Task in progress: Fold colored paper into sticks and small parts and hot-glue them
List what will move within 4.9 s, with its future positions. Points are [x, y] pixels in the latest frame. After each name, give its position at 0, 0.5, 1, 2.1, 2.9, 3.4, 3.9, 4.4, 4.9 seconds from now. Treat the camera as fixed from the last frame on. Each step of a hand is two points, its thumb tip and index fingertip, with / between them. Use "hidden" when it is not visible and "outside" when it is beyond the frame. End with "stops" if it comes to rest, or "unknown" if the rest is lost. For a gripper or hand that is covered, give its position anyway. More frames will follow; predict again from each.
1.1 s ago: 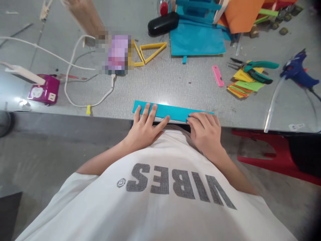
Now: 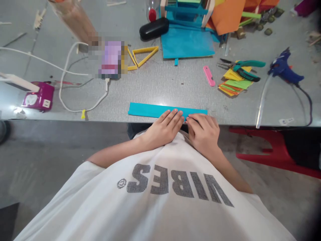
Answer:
left hand: [177, 129]/[184, 118] [159, 130]/[160, 111] [148, 126]/[148, 113] [137, 115]/[138, 116] [159, 127]/[156, 112] [159, 130]/[160, 113] [160, 130]/[164, 113] [160, 128]/[156, 109] [158, 123]/[159, 118]
right hand: [188, 123]/[185, 120] [188, 129]/[190, 119] [192, 125]/[191, 120] [196, 117]/[197, 118] [187, 119]/[178, 115] [169, 127]/[167, 113] [184, 128]/[188, 113] [187, 126]/[189, 112] [190, 124]/[187, 119]

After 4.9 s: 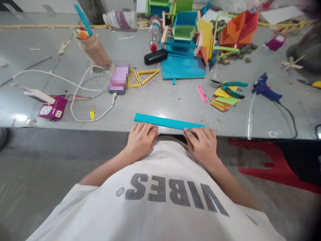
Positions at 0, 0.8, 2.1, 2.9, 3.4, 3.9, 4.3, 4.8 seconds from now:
left hand: [157, 132]/[158, 128] [155, 128]/[151, 131] [152, 134]/[151, 125] [167, 138]/[169, 126] [148, 135]/[146, 123] [144, 126]/[140, 130] [140, 124]/[135, 128] [144, 131]/[153, 126]
right hand: [186, 135]/[184, 130] [186, 131]/[186, 133] [189, 127]/[189, 129] [165, 139]/[163, 127] [190, 140]/[190, 129] [199, 131]/[200, 134] [203, 126]/[205, 132] [201, 126]/[205, 131]

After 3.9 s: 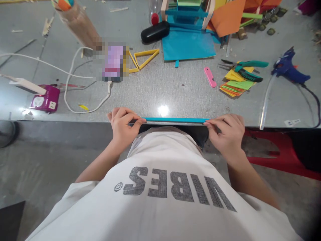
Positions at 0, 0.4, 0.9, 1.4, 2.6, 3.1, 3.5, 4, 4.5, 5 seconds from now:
long blue paper strip: [173, 120] [173, 119] [176, 119] [176, 119] [173, 124] [169, 102] [172, 85] [182, 76] [192, 69] [190, 72]
left hand: [144, 117]/[140, 121] [140, 115]/[135, 119] [144, 123]/[154, 117] [165, 135]/[162, 115] [147, 125]/[148, 121] [178, 103]/[174, 107] [177, 85]/[173, 91] [175, 84]/[173, 91] [174, 94]/[172, 94] [177, 92]/[179, 82]
right hand: [205, 121]/[206, 124] [209, 116]/[212, 123] [207, 116]/[211, 121] [196, 117]/[193, 115] [203, 125]/[200, 124] [201, 87]/[203, 94] [192, 54]/[201, 51] [190, 58]/[197, 66] [184, 61]/[191, 73] [181, 64]/[189, 81]

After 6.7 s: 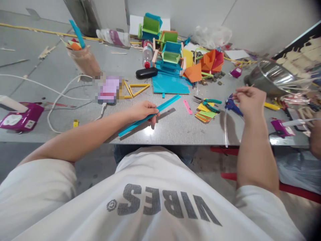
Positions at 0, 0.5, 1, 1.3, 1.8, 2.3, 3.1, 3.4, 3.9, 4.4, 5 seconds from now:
long blue paper strip: [150, 115] [149, 114] [149, 114] [148, 113] [148, 111] [146, 111] [145, 106] stops
dark blue hot glue gun: [232, 106] [232, 104] [258, 61] [193, 87] [178, 101] [172, 104] [172, 97] [172, 100] [172, 101] [173, 99] [177, 98]
left hand: [159, 112]/[158, 117] [159, 111]/[160, 114] [160, 108]/[159, 111] [157, 107]/[157, 110] [154, 108]/[151, 113] [152, 105]/[149, 111] [151, 102]/[149, 105] [154, 102]/[151, 106] [155, 102]/[151, 106] [153, 104]/[151, 108] [153, 105]/[151, 109]
right hand: [237, 97]/[233, 93] [231, 109]/[232, 107] [248, 61]/[238, 72] [188, 92]/[186, 95] [175, 103]/[172, 110] [170, 104]/[165, 110] [170, 98]/[167, 107] [171, 101]/[169, 111] [170, 102]/[172, 113] [170, 99]/[174, 111] [174, 98]/[177, 110]

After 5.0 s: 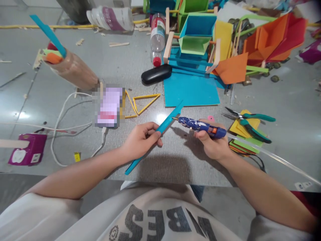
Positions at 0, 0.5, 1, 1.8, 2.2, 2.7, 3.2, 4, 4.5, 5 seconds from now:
long blue paper strip: [155, 136] [156, 137] [156, 137] [155, 137] [155, 136] [152, 134] [144, 123] [146, 123] [155, 138] [158, 140]
dark blue hot glue gun: [202, 128] [209, 122] [216, 118] [206, 127] [211, 122] [206, 114] [199, 133] [258, 134] [304, 125] [287, 123]
left hand: [164, 133]/[161, 136] [164, 135]/[161, 138] [162, 134]/[160, 137] [162, 133]/[160, 136] [162, 134]/[160, 136] [160, 130]/[158, 133] [150, 122]/[149, 125] [152, 121]/[151, 123] [164, 131]/[162, 133] [167, 136]/[164, 135]
right hand: [196, 132]/[199, 139] [201, 125]/[200, 133] [209, 121]/[206, 132] [198, 130]/[203, 139] [202, 123]/[205, 135] [197, 116]/[197, 122] [204, 142]/[203, 134] [232, 137]/[252, 136] [277, 128]/[289, 131] [292, 97]/[304, 91]

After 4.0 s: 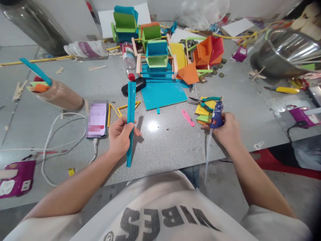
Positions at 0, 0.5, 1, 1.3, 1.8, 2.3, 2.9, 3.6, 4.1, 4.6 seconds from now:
long blue paper strip: [130, 125] [141, 135] [144, 137] [143, 135] [146, 137] [145, 143] [143, 143] [141, 147] [140, 146] [137, 149]
dark blue hot glue gun: [217, 115] [242, 102] [234, 103] stops
left hand: [135, 122]/[135, 124] [147, 128]/[146, 130] [150, 131]/[149, 132] [146, 131]/[146, 124] [147, 135]/[150, 132] [151, 135]/[150, 137] [150, 136]/[146, 138] [150, 137]/[146, 137] [151, 137]/[146, 136] [153, 136]/[150, 137]
right hand: [203, 123]/[216, 118] [229, 108]/[238, 109] [223, 85]/[229, 80] [151, 118]/[155, 113] [151, 127]/[153, 125] [149, 135]/[150, 129] [141, 130]/[150, 133] [162, 102]/[167, 109] [154, 110]/[162, 117] [150, 116]/[157, 123]

